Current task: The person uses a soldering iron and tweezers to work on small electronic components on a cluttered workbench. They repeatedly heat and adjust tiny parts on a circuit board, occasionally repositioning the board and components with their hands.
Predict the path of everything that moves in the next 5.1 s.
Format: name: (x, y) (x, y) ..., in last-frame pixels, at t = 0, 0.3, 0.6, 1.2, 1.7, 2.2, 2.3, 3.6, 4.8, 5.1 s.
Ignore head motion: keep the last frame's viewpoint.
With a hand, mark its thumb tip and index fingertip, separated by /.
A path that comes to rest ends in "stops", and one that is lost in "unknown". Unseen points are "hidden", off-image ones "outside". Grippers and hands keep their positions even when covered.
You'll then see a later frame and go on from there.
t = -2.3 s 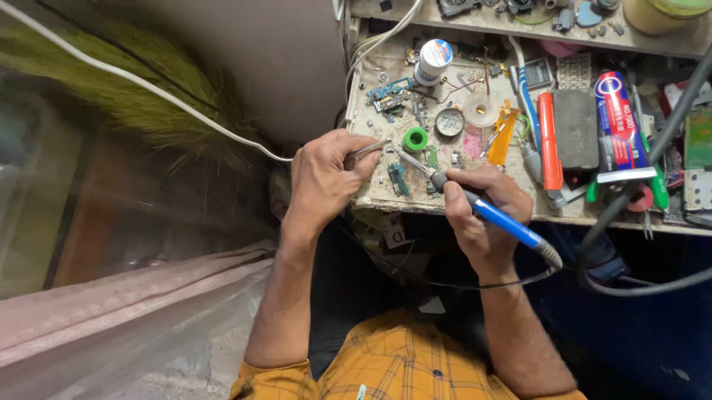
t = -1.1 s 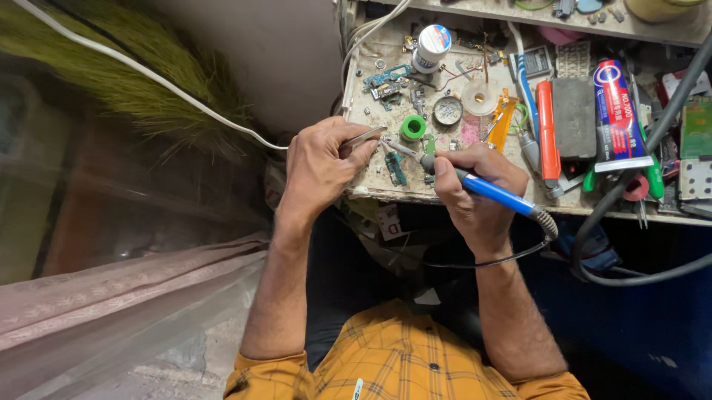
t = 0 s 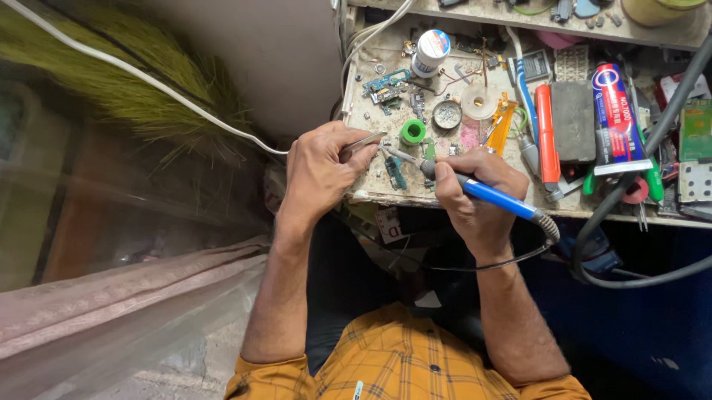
blue soldering iron: (469, 187) (470, 188) (471, 187) (470, 188) (470, 188) (470, 189) (470, 188) (468, 186) (487, 197) (496, 206)
right hand: (442, 163)/(444, 165) (443, 165)/(445, 165) (442, 164)/(443, 165) (442, 166)/(442, 166) (442, 165)/(442, 166) (443, 165)/(443, 166) (444, 165)/(444, 167) (442, 163)/(444, 163) (463, 170)/(462, 167) (473, 177)/(473, 177)

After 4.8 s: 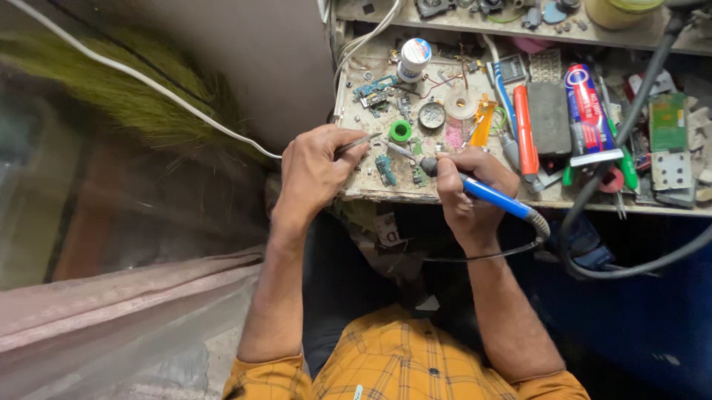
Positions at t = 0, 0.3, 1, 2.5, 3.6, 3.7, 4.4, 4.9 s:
blue soldering iron: (468, 186) (477, 194) (510, 204) (502, 205) stops
metal tweezers: (352, 146) (359, 144) (352, 138) (365, 148) (360, 144) (360, 145) (352, 152) (338, 153)
left hand: (363, 146)/(363, 133) (368, 147)/(364, 132) (358, 138)/(359, 133) (363, 152)/(368, 139) (356, 151)/(362, 134) (357, 150)/(361, 133) (350, 154)/(356, 135) (365, 151)/(360, 143)
right hand: (445, 162)/(445, 160) (455, 168)/(455, 169) (488, 185)/(484, 181) (479, 185)/(479, 182) stops

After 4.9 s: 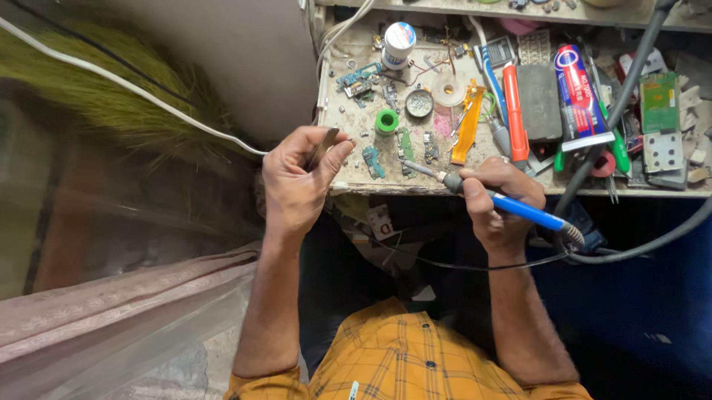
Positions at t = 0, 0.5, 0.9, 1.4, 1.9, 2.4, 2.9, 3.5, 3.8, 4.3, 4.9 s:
blue soldering iron: (493, 199) (494, 199) (493, 199) (491, 199) (491, 201) (491, 199) (490, 202) (496, 205) (495, 206) (505, 208) (503, 201)
metal tweezers: (322, 149) (351, 138) (354, 135) (347, 139) (353, 134) (344, 138) (304, 266) (337, 276) (352, 280) (374, 286) (284, 215)
left hand: (350, 146)/(344, 138) (347, 151)/(354, 134) (350, 143)/(354, 128) (344, 146)/(349, 126) (348, 145)/(348, 132) (340, 145)/(337, 134) (307, 278)/(314, 271) (424, 233)/(420, 231) (426, 224)/(421, 224) (369, 293)/(375, 284) (300, 214)/(337, 203)
right hand: (468, 179)/(468, 175) (468, 178)/(469, 174) (468, 179)/(469, 175) (466, 180)/(468, 176) (466, 180)/(467, 177) (466, 179)/(466, 177) (466, 183)/(466, 179) (473, 185)/(470, 182) (471, 189)/(469, 185) (478, 192)/(477, 187) (477, 184)/(473, 178)

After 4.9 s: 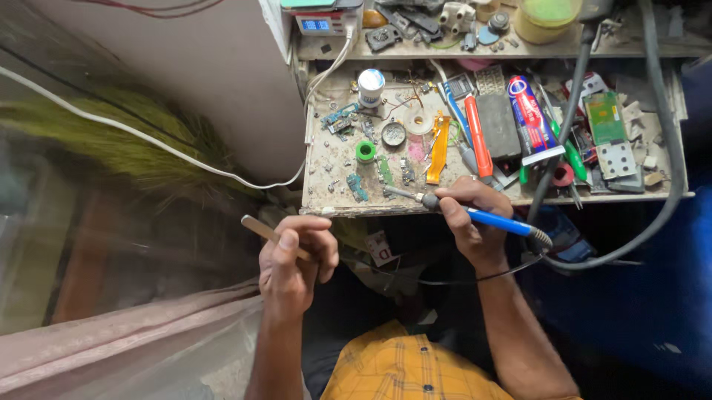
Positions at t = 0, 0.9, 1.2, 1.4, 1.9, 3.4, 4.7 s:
metal tweezers: (274, 237) (291, 199) (345, 164) (352, 162) (346, 168) (339, 120) (331, 144)
left hand: (287, 235)/(320, 224) (314, 181)/(311, 173) (341, 172)/(342, 157) (348, 171)/(345, 159) (348, 174)/(339, 167) (338, 128)/(335, 117) (347, 143)/(344, 156)
right hand: (444, 199)/(442, 195) (449, 195)/(448, 187) (443, 202)/(446, 190) (443, 203)/(446, 192) (454, 197)/(461, 182) (442, 200)/(453, 183) (438, 201)/(448, 185)

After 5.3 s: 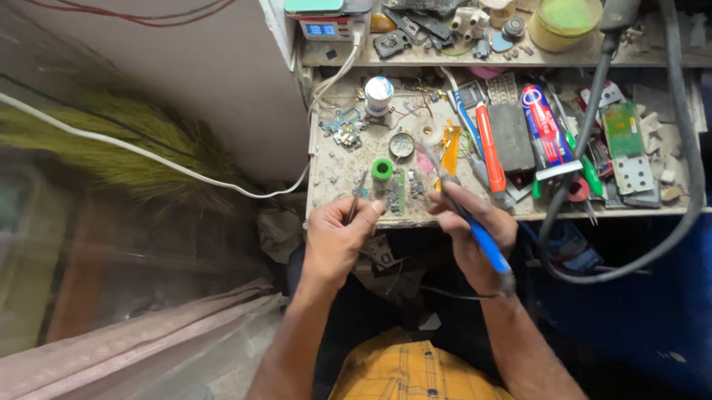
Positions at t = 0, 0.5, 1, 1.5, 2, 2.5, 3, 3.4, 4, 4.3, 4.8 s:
blue soldering iron: (472, 222) (447, 209) (446, 208) (444, 206) (439, 213) (439, 214) (435, 211) (430, 213) (431, 211) (441, 205) (473, 186)
metal tweezers: (356, 200) (377, 213) (379, 219) (378, 218) (368, 209) (370, 209) (374, 216) (376, 219) (369, 209) (377, 199) (428, 175)
left hand: (379, 207)/(378, 222) (397, 217)/(398, 230) (398, 222)/(398, 226) (395, 221)/(397, 227) (381, 209)/(382, 219) (382, 208)/(381, 217) (389, 214)/(390, 222) (391, 216)/(392, 221) (378, 216)/(374, 202) (370, 220)/(368, 199) (429, 195)/(422, 172)
right hand: (442, 219)/(448, 185) (418, 210)/(425, 184) (418, 211)/(425, 186) (417, 211)/(424, 182) (411, 220)/(418, 190) (410, 222)/(417, 193) (410, 214)/(415, 184) (400, 225)/(411, 186) (403, 223)/(415, 187) (411, 215)/(428, 180) (439, 194)/(470, 156)

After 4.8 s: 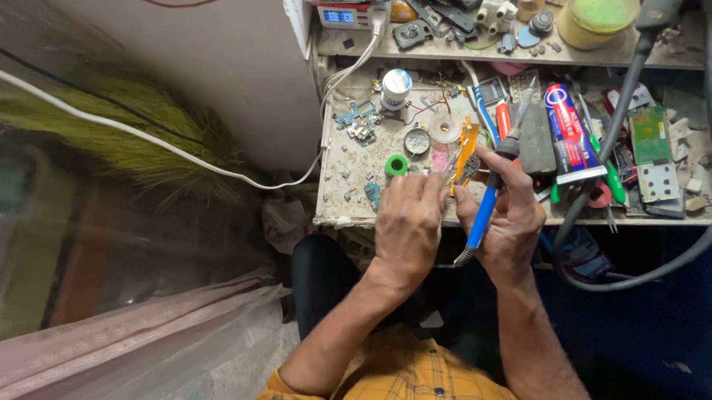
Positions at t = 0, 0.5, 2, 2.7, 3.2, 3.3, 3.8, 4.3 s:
blue soldering iron: (493, 186) (461, 190) (453, 198) (453, 198) (454, 200) (454, 200) (451, 202) (449, 204)
metal tweezers: (447, 172) (425, 208) stops
left hand: (445, 193)/(440, 169) (340, 202)/(336, 192) (343, 177)/(338, 168) (353, 180)/(349, 173) (393, 197)/(378, 162) (394, 196)/(378, 162) (398, 198)/(379, 161) (405, 201)/(385, 151)
right hand: (456, 192)/(492, 154) (429, 197)/(452, 164) (423, 202)/(444, 168) (425, 201)/(446, 169) (422, 207)/(443, 173) (422, 208)/(442, 174) (419, 211)/(440, 175) (418, 215)/(439, 178)

